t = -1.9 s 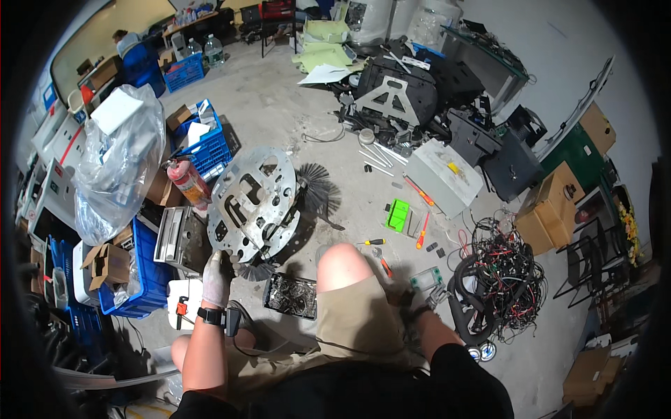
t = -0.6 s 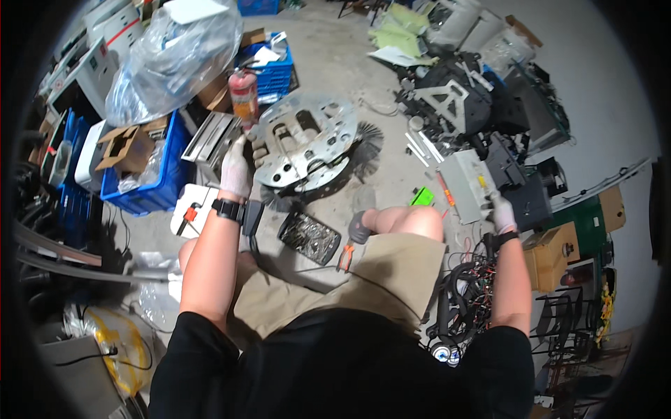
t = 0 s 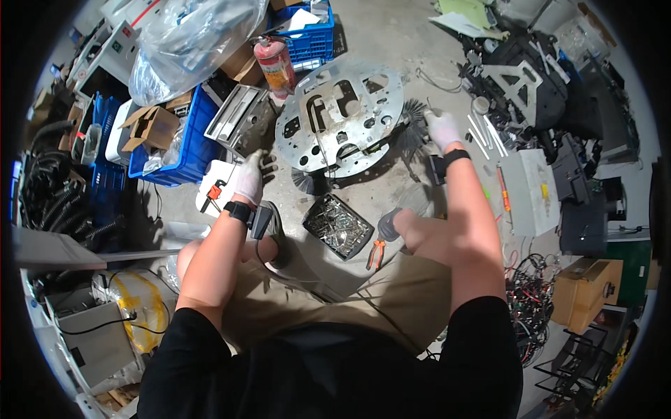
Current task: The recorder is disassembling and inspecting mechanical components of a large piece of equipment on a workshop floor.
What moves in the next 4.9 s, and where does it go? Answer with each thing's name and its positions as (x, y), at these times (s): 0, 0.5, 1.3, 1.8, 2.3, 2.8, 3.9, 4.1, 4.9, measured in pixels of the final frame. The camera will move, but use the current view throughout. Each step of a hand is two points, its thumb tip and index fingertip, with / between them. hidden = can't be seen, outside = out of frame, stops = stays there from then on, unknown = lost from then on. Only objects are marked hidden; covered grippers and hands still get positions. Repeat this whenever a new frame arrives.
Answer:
round metal chassis with brushes: (342, 117) (341, 119) (347, 113) (357, 102) (360, 105) (348, 112) (352, 92) (351, 92) (352, 87)
left hand: (258, 151)/(269, 153) (272, 163)/(279, 176) (296, 145)/(307, 137) (322, 111)/(322, 113) (323, 120)/(327, 120) (320, 155)/(317, 145) (333, 73)/(345, 81) (332, 75)/(341, 81) (332, 71)/(337, 84)
right hand: (424, 113)/(422, 122) (396, 118)/(398, 124) (414, 125)/(417, 133) (439, 127)/(436, 135) (436, 121)/(435, 132) (407, 113)/(410, 111) (400, 89)/(401, 103) (402, 93)/(417, 103) (390, 99)/(407, 88)

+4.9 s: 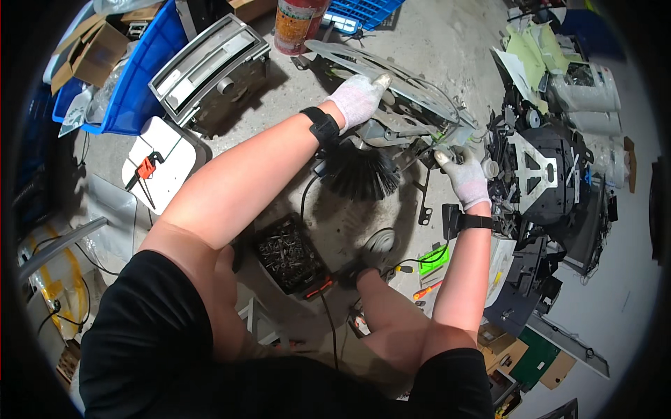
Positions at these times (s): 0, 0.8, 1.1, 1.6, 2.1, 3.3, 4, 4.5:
left hand: (391, 79)/(379, 93) (387, 86)/(388, 84) (381, 84)/(380, 93) (376, 83)/(377, 99) (377, 88)/(375, 102) (420, 152)/(412, 146) (422, 159)/(418, 146) (413, 164)/(417, 153)
right hand: (434, 157)/(456, 147) (431, 154)/(454, 145) (427, 155)/(453, 144) (425, 160)/(450, 145) (423, 161)/(449, 147) (473, 165)/(468, 166) (444, 158)/(435, 164) (438, 161)/(435, 161)

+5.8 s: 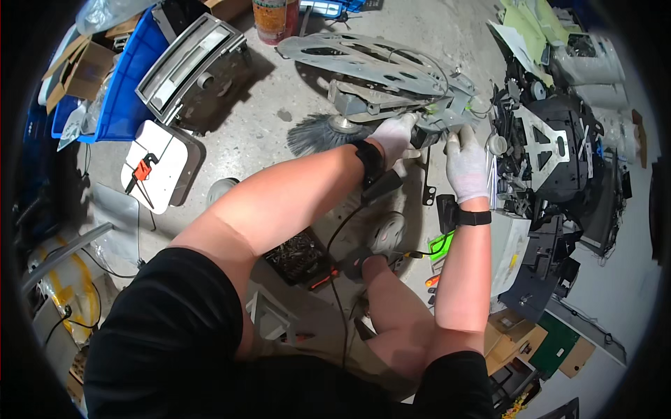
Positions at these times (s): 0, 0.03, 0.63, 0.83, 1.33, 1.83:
left hand: (414, 111)/(419, 127) (413, 112)/(419, 127) (418, 151)/(417, 124) (408, 142)/(414, 119) (414, 129)/(422, 120) (429, 114)/(418, 123)
right hand: (452, 134)/(452, 134) (451, 134)/(451, 133) (432, 125)/(436, 127) (433, 123)/(437, 127) (428, 119)/(434, 120) (429, 117)/(436, 120)

